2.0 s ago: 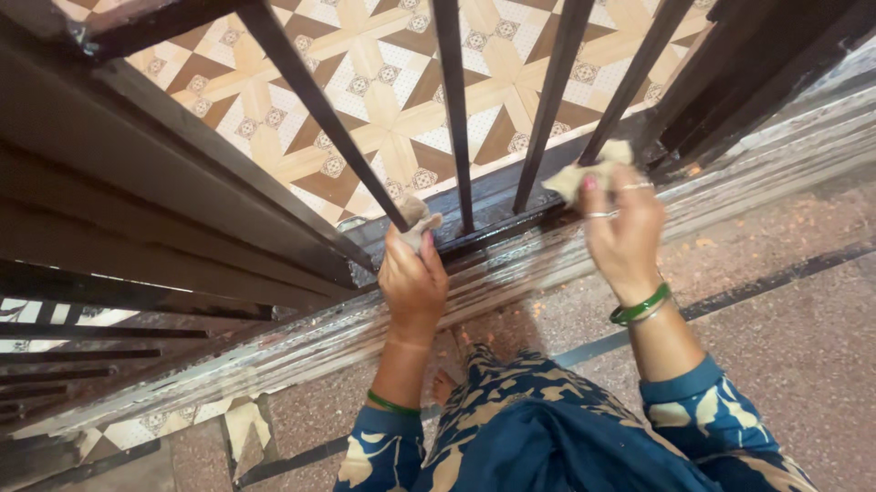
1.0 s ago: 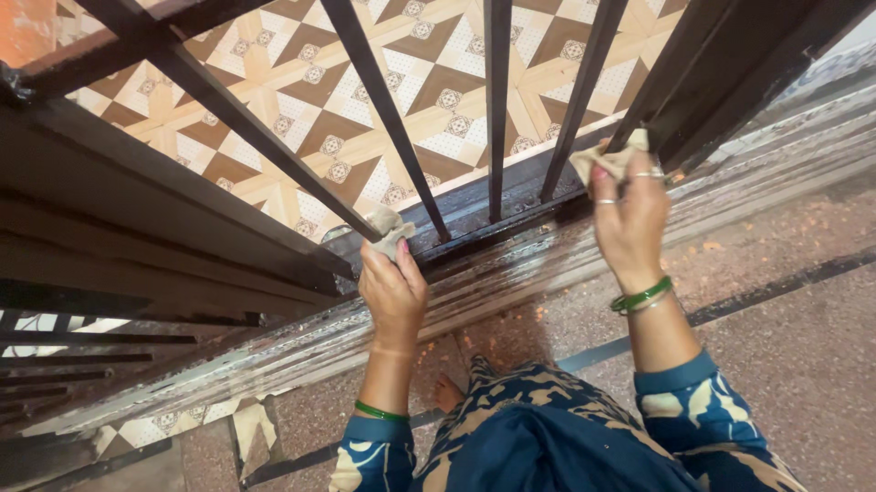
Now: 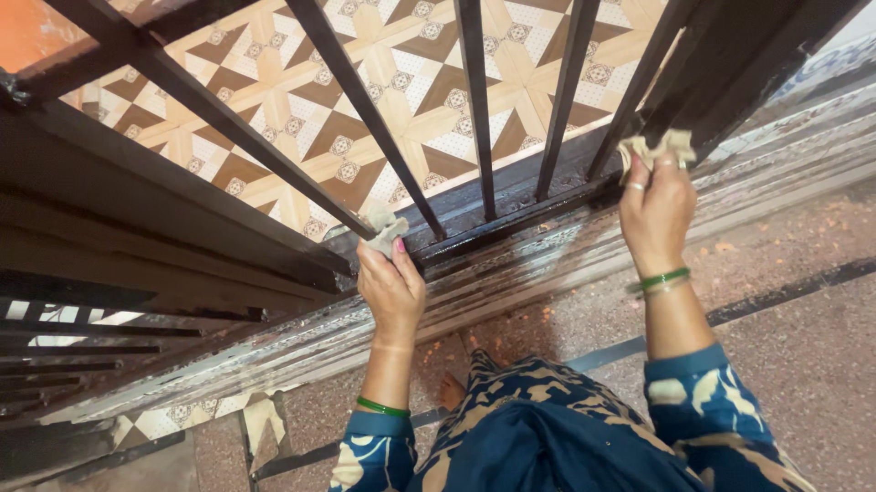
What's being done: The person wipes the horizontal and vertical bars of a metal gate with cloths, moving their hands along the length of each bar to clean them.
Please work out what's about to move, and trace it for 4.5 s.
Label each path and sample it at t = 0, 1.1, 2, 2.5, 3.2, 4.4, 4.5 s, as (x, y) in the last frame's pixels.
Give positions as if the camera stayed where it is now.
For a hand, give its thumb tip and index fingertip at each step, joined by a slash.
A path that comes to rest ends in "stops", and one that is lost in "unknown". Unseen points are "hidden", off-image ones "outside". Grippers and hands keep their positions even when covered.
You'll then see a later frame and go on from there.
small grey-beige cloth: (385, 230) (387, 231) (434, 244) (396, 275) (385, 271) (399, 246) (401, 243)
larger crumpled tan cloth: (656, 150) (579, 172) (532, 195) (519, 210) (477, 224) (522, 196) (502, 171)
left hand: (399, 242)/(370, 225) (396, 249)/(367, 228) (429, 268)/(420, 235) (389, 296)/(380, 265) (383, 293)/(368, 259) (397, 247)/(383, 243) (400, 245)/(385, 242)
right hand: (644, 156)/(651, 155) (568, 209)/(548, 167) (524, 234)/(502, 195) (513, 243)/(493, 207) (479, 265)/(458, 229) (508, 196)/(502, 178) (491, 180)/(479, 159)

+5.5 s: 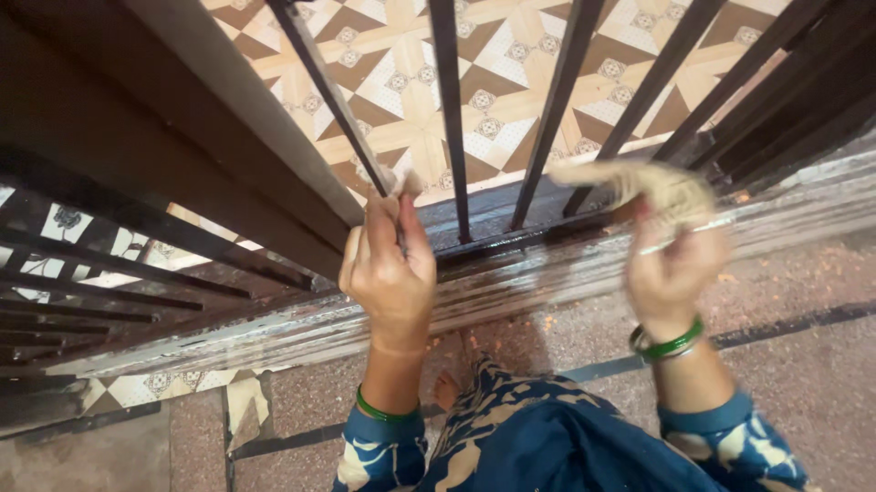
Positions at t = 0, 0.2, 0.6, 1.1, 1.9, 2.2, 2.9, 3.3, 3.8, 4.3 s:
small grey-beige cloth: (400, 184) (411, 212) (404, 250) (467, 179) (475, 225) (530, 152) (517, 200) (518, 203) (516, 207) (502, 218)
larger crumpled tan cloth: (657, 194) (810, 72) (714, 107) (709, 175) (721, 142) (681, 187) outside (738, 148) (680, 168) (668, 181)
left hand: (401, 196)/(377, 183) (411, 219)/(392, 206) (416, 259)/(391, 242) (470, 183)/(449, 174) (473, 234)/(449, 208) (539, 170)/(509, 140) (522, 208)/(510, 205) (522, 210)/(507, 201) (517, 219)/(497, 195) (490, 239)/(490, 204)
right hand: (643, 193)/(632, 190) (767, 96)/(770, 79) (691, 109)/(718, 72) (695, 170)/(694, 163) (705, 146)/(735, 119) (684, 179)/(698, 172) (873, 48)/(861, 27) (729, 155)/(726, 164) (695, 191)/(692, 188) (669, 199)/(669, 183)

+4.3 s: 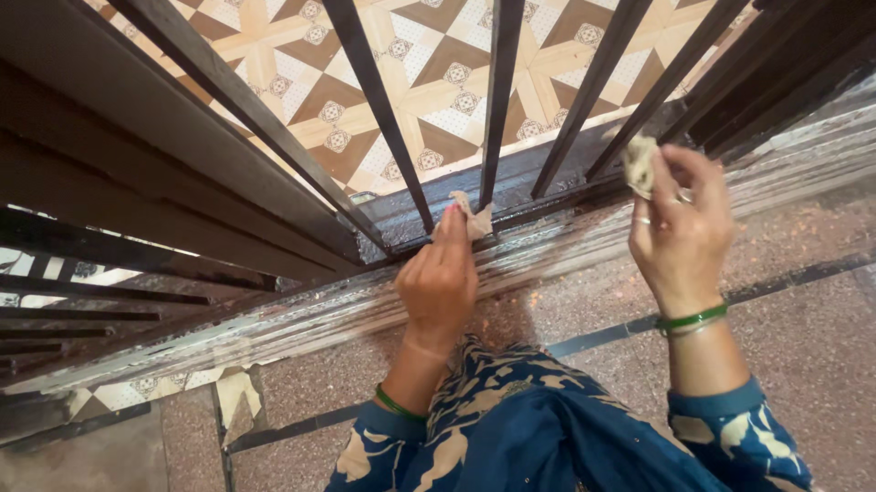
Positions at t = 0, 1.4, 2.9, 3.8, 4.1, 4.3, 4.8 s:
small grey-beige cloth: (469, 217) (416, 235) (528, 222) (390, 261) (373, 279) (314, 279) (304, 270)
larger crumpled tan cloth: (641, 165) (487, 203) (607, 193) (571, 188) (530, 177) (531, 177) (456, 235)
left hand: (459, 240)/(455, 204) (411, 266)/(406, 219) (516, 236)/(510, 205) (391, 275)/(375, 248) (372, 294)/(353, 268) (321, 296)/(294, 271) (307, 293)/(291, 277)
right hand: (642, 184)/(642, 167) (507, 233)/(487, 197) (621, 213)/(617, 187) (581, 212)/(573, 189) (548, 204)/(531, 184) (550, 208)/(536, 187) (463, 248)/(452, 239)

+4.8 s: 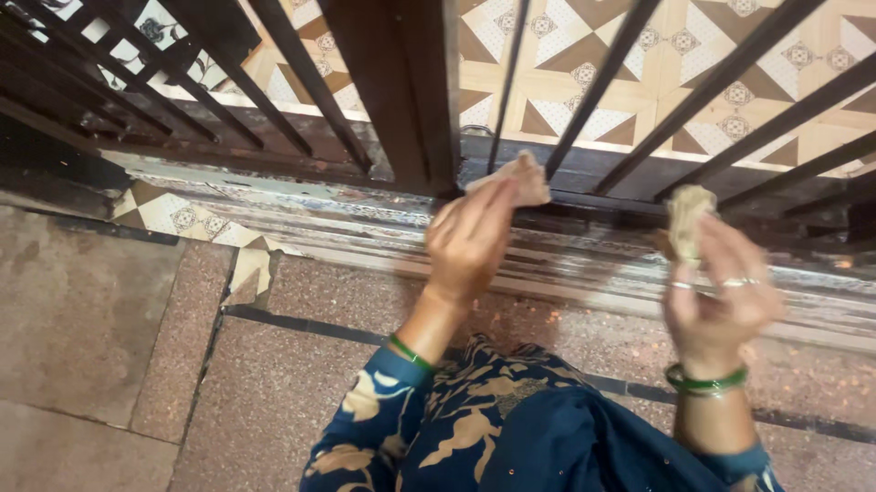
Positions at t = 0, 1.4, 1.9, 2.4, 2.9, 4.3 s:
small grey-beige cloth: (519, 180) (396, 188) (420, 183) (360, 31) (373, 141) (400, 114)
larger crumpled tan cloth: (688, 221) (523, 213) (495, 134) (456, 170) (456, 204) outside
left hand: (503, 203)/(507, 180) (392, 208)/(386, 175) (411, 208)/(413, 174) (375, 81)/(322, 41) (381, 163)/(349, 134) (403, 141)/(381, 101)
right hand: (684, 237)/(684, 223) (527, 227)/(522, 203) (482, 190)/(453, 138) (456, 234)/(428, 178) (467, 229)/(472, 198) (493, 58)/(506, 5)

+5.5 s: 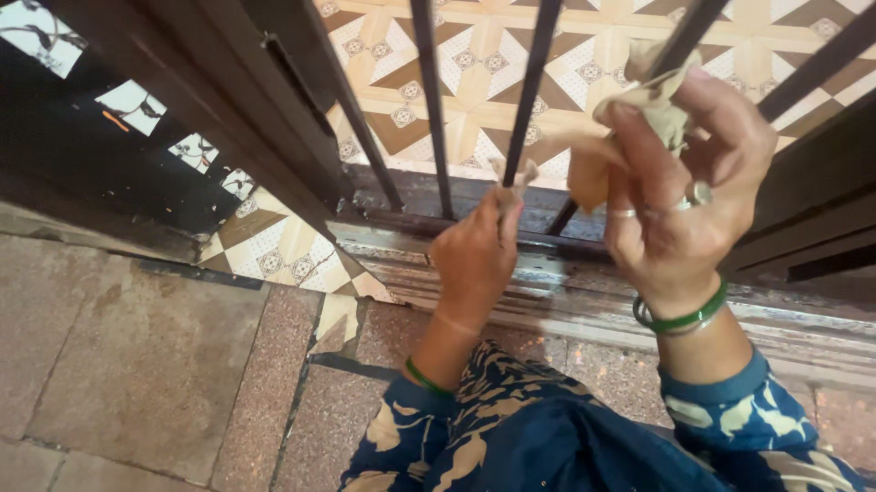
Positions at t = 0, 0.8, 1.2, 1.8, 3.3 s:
small grey-beige cloth: (512, 183) (451, 100) (468, 175) (352, 89) (325, 73)
larger crumpled tan cloth: (641, 116) (556, 220) (591, 119) (531, 172) (463, 190)
left hand: (518, 204)/(501, 192) (464, 128)/(436, 112) (473, 187)/(456, 176) (382, 122)/(355, 105) (346, 105)/(324, 97)
right hand: (611, 141)/(615, 115) (566, 244)/(550, 216) (595, 154)/(576, 112) (521, 184)/(507, 153) (478, 214)/(448, 179)

